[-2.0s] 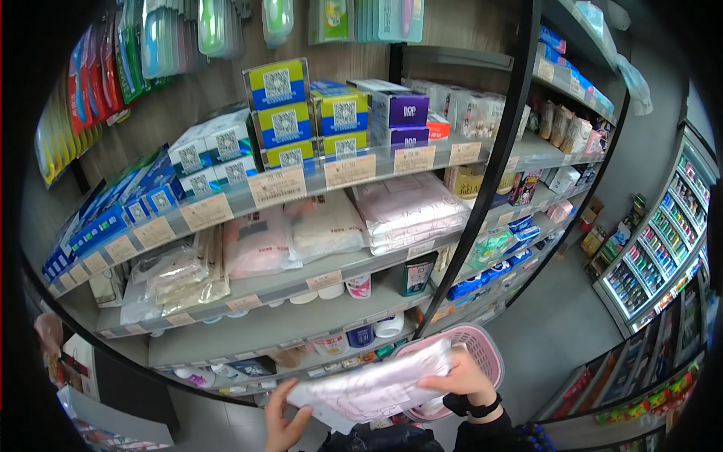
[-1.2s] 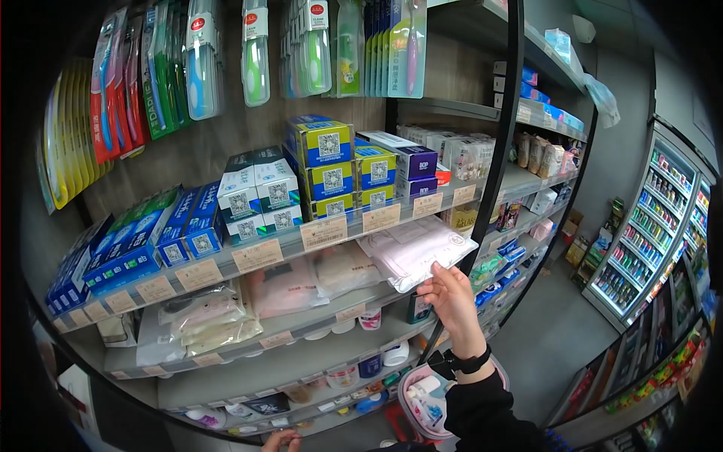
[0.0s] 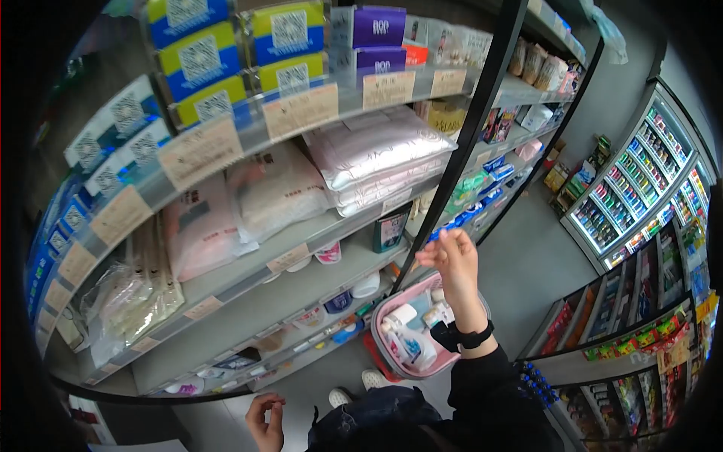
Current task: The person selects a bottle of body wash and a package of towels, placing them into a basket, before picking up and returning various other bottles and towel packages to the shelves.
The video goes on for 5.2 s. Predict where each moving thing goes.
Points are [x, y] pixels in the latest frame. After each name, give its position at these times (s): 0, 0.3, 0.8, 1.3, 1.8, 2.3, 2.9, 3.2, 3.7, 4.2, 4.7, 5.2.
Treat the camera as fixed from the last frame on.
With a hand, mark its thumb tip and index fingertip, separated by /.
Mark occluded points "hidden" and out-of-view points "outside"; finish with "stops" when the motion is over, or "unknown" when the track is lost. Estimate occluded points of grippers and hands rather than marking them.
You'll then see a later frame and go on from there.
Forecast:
large white pump bottle with blue label: [416, 347] [416, 347] [416, 343] [422, 346] [410, 359] [306, 406] [303, 411] [357, 390] [404, 335] [383, 287] [375, 283] [369, 285]
left hand: [279, 403]/[278, 399] [298, 394]/[299, 388] [318, 388]/[319, 383] [314, 381]/[314, 375] [320, 388]/[316, 370] [280, 406]/[270, 376] [279, 410]/[269, 387] [336, 382]/[327, 358] [386, 320]/[381, 315] [304, 392]/[306, 385] [300, 414]/[299, 405] [306, 411]/[306, 402]
right hand: [443, 232]/[441, 239] [416, 319]/[423, 312] [411, 345]/[416, 335] [421, 344]/[422, 340] [423, 371]/[417, 350] [325, 424]/[315, 391] [327, 433]/[312, 396] [387, 415]/[375, 376] [431, 355]/[423, 340] [393, 284]/[385, 283] [378, 270]/[378, 269] [380, 271]/[381, 277]

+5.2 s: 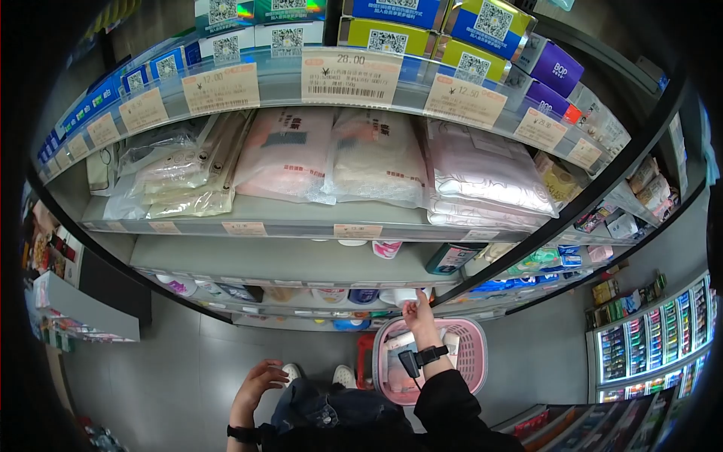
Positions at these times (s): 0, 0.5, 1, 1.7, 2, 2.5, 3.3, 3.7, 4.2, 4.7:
white body wash bottle with pink label: [404, 338] [404, 338] [404, 338] [404, 338] [409, 337] [413, 349] [253, 358] [223, 349] [232, 345] [286, 301]
left hand: [275, 373]/[280, 365] [276, 376]/[281, 368] [274, 380]/[278, 373] [276, 384]/[281, 378] [271, 389]/[275, 382] [270, 371]/[277, 365] [237, 388]/[249, 361] [204, 378]/[218, 359] [214, 375]/[226, 356] [203, 363]/[209, 348]
right hand: [417, 289]/[415, 295] [420, 283]/[416, 291] [421, 286]/[418, 289] [393, 350]/[387, 338] [386, 347]/[381, 338] [410, 353]/[414, 344] [270, 384]/[276, 337] [224, 367]/[244, 326] [221, 364]/[241, 335] [269, 321]/[296, 296]

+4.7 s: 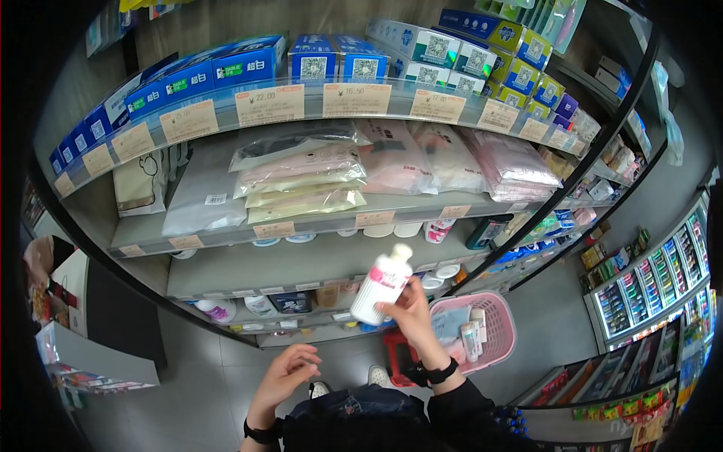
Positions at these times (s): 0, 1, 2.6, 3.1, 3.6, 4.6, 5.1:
white body wash bottle with pink label: [382, 287] [413, 237] [417, 233] stops
pink towel in frosted bag: [456, 353] [456, 353] [456, 353] [456, 353] [456, 353] [451, 351] [460, 334]
right hand: [379, 304]/[396, 278] [422, 243]/[442, 222] unknown

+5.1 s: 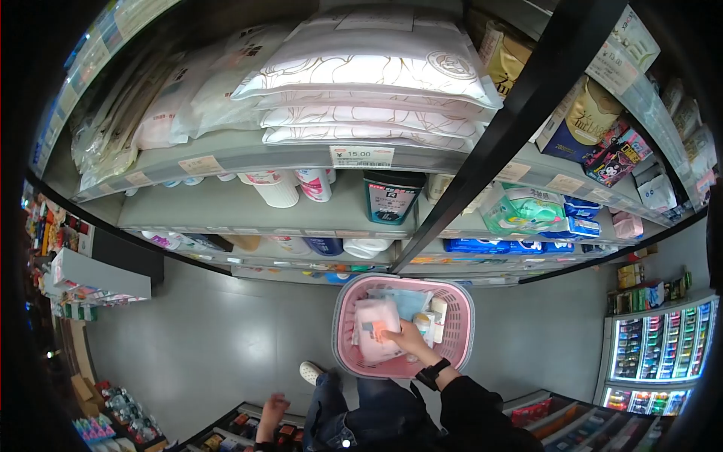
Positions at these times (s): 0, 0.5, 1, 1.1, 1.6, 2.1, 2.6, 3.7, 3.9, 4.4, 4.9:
pink towel in frosted bag: [377, 329] [304, 367] [279, 388] [278, 386] [262, 356] [205, 347] [171, 337] [106, 144] [151, 113] [129, 122] [75, 148]
blue towel in frosted bag: [407, 303] [407, 303] [397, 302] [398, 301] [388, 315] [286, 369] [228, 354] [147, 309] [145, 313] [143, 320] [143, 313]
left hand: [290, 406]/[286, 397] [305, 382]/[300, 366] [277, 399]/[270, 385] [276, 398]/[269, 385] [252, 371]/[252, 353] [193, 362]/[200, 342] [150, 350]/[163, 344] [135, 342]/[140, 328] [135, 347]/[139, 331] [131, 347]/[132, 329] [131, 341]/[132, 321]
right hand: [383, 336]/[387, 329] [367, 310]/[359, 313] [399, 302]/[396, 307] [401, 304]/[398, 308] [411, 334]/[406, 328] [283, 364]/[278, 346] [214, 355]/[213, 338] [99, 136]/[125, 92] [152, 88]/[176, 50] [132, 119]/[136, 78] [80, 151]/[67, 132]

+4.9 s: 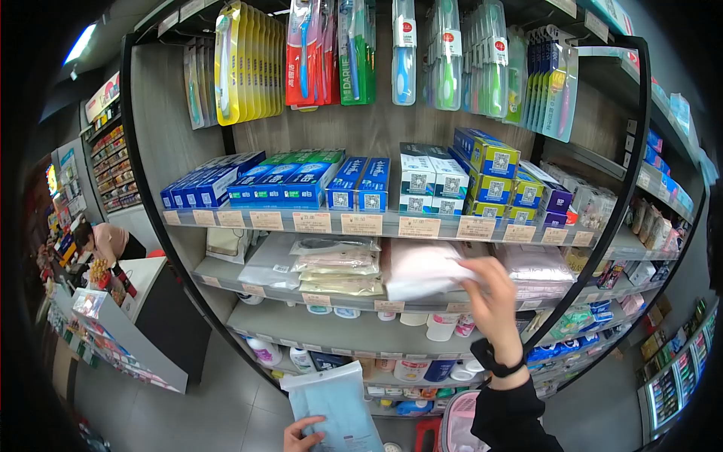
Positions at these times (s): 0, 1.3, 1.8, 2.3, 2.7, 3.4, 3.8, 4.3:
pink towel in frosted bag: [427, 269] [446, 329] [415, 262] stops
blue towel in frosted bag: [333, 411] [342, 394] [338, 408] [338, 395] [368, 375] [372, 372] [386, 372] [383, 367]
left hand: [322, 435]/[323, 417] [326, 423]/[334, 404] [326, 435]/[326, 413] [336, 425]/[324, 401] [360, 424]/[316, 380] [369, 428]/[361, 407] [382, 423]/[364, 394] [383, 421]/[365, 392]
right hand: [471, 279]/[468, 263] [489, 360]/[478, 327] [424, 255]/[429, 257] [392, 422]/[385, 387] [405, 424]/[400, 390] [403, 417]/[402, 384] [411, 410]/[410, 379] [413, 407]/[411, 376]

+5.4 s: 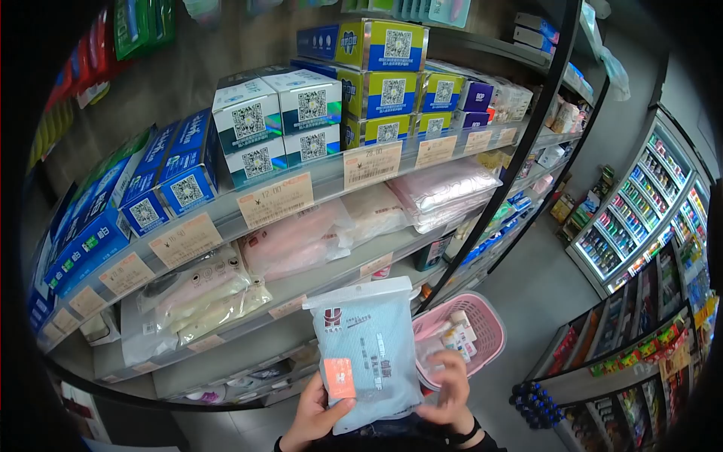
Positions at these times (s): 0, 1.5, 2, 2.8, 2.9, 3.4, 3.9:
blue towel in frosted bag: [367, 354] [365, 222] [380, 204] stops
left hand: [355, 401]/[345, 366] [313, 433]/[312, 421] [302, 436]/[302, 426] [318, 336]/[307, 299] [318, 319]/[303, 282] [307, 303]/[299, 280] [324, 300]/[307, 279]
right hand: [412, 404]/[424, 369] [391, 217]/[372, 198] [413, 273]/[399, 249] [461, 373]/[459, 364] [466, 367]/[465, 359] [442, 355]/[445, 349] [438, 350]/[434, 356]

